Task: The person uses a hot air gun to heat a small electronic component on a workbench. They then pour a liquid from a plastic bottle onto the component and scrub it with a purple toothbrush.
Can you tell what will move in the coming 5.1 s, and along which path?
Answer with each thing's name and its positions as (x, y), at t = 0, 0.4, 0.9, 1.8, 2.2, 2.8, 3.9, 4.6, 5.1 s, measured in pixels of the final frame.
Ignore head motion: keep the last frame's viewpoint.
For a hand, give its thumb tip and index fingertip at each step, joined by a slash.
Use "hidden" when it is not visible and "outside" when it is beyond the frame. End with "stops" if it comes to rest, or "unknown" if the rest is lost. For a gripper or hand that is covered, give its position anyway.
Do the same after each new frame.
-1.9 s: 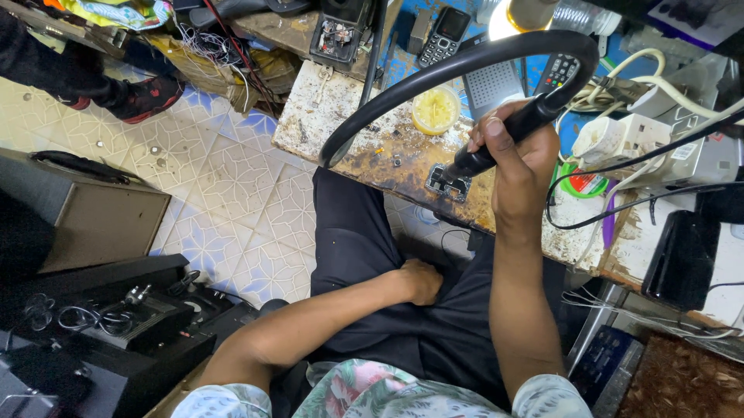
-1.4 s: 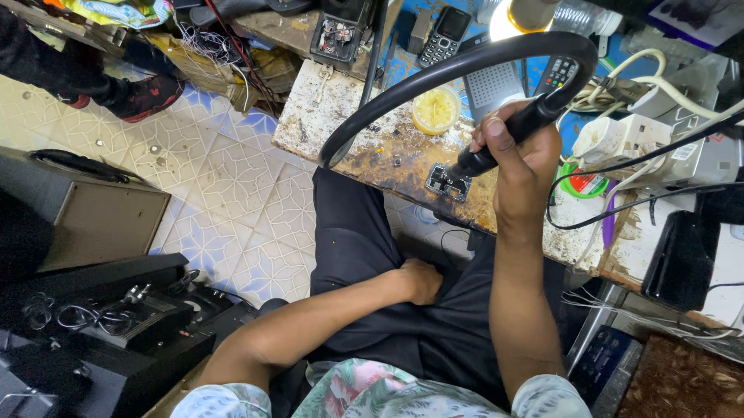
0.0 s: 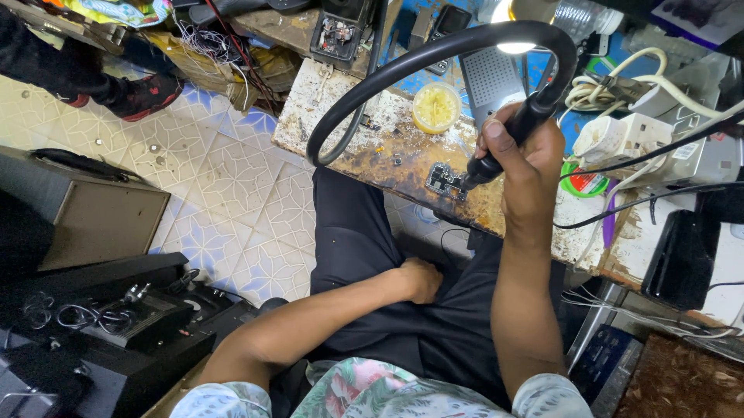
black hot air gun with hose: (510, 135) (514, 135) (515, 134) (509, 136) (504, 137) (505, 135) (508, 134) (537, 140) (548, 135)
left hand: (437, 292)/(430, 286) (435, 292)/(428, 286) (435, 292)/(428, 286) (435, 292)/(428, 286) (436, 292)/(428, 286) (437, 292)/(429, 286) (437, 293)/(428, 286) (466, 231)/(460, 228) (450, 194)/(448, 150)
right hand: (489, 122)/(491, 126) (493, 120)/(496, 125) (498, 120)/(502, 121) (489, 122)/(492, 123) (486, 122)/(486, 123) (487, 122)/(489, 122) (491, 120)/(492, 122) (504, 136)/(513, 131) (511, 127)/(518, 123)

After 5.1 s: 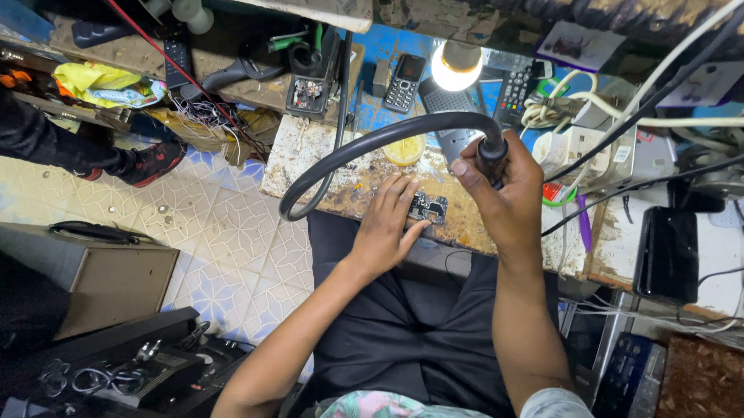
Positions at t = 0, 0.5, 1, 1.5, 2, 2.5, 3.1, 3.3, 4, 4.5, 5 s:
black hot air gun with hose: (492, 160) (490, 160) (492, 161) (495, 158) (489, 158) (460, 172) (453, 177) (455, 179) (455, 177) (455, 178) (471, 174)
left hand: (427, 221)/(418, 181) (415, 221)/(421, 181) (420, 220)/(432, 178) (423, 225)/(442, 205) (416, 220)/(423, 193) (421, 249)/(410, 247) (440, 335)/(432, 326) (441, 333)/(432, 327) stops
right hand: (458, 158)/(465, 153) (457, 155)/(465, 148) (460, 155)/(466, 149) (463, 156)/(470, 148) (457, 156)/(464, 149) (437, 163)/(442, 159) (430, 166)/(436, 164) (434, 169)/(440, 166) (437, 167)/(443, 164) (436, 167)/(442, 166) (451, 163)/(458, 161)

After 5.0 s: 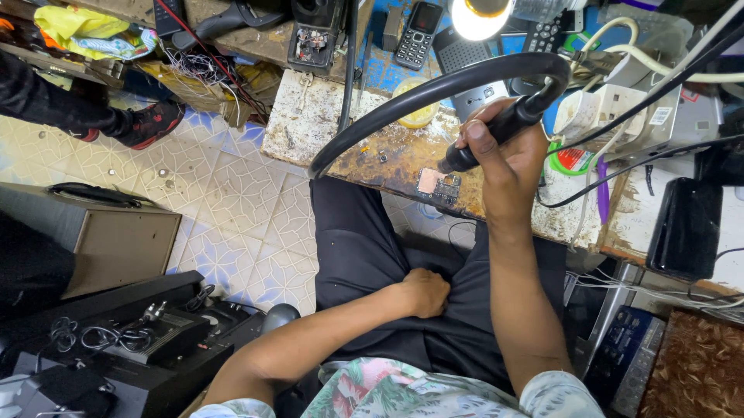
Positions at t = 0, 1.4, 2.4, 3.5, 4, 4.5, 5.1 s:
black hot air gun with hose: (493, 135) (492, 140) (497, 140) (333, 253) (341, 244) (347, 243) (446, 177)
left hand: (443, 301)/(432, 299) (444, 299)/(431, 299) (444, 303)/(432, 300) (426, 297)/(418, 292) (402, 301)/(394, 299) (442, 296)/(433, 296) (445, 301)/(433, 303)
right hand: (472, 122)/(479, 121) (472, 126)/(476, 124) (475, 127)/(481, 126) (317, 263)/(302, 244) (326, 254)/(310, 236) (331, 251)/(314, 235) (422, 178)/(428, 155)

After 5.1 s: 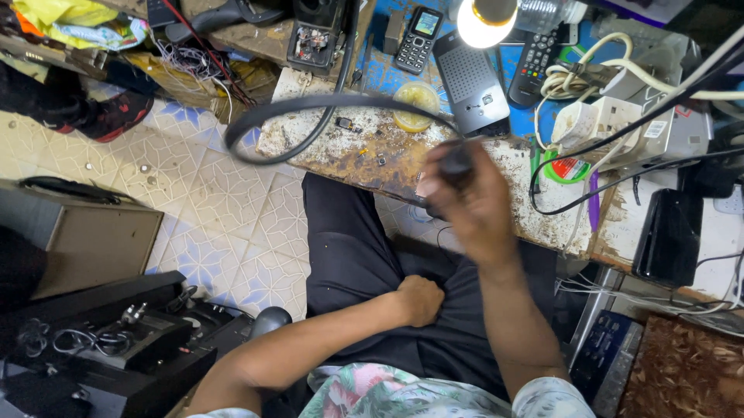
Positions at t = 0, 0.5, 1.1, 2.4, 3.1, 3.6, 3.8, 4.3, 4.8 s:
black hot air gun with hose: (449, 180) (497, 166) (496, 159) (486, 159) (505, 154) (500, 153) (492, 154) (485, 155) (491, 153)
right hand: (425, 180)/(430, 158) (480, 157)/(493, 145) (477, 150)/(490, 133) (471, 146)/(485, 131) (488, 137)/(505, 125) (482, 139)/(500, 126) (480, 138)/(496, 125) (474, 139)/(487, 126) (475, 138)/(489, 127)

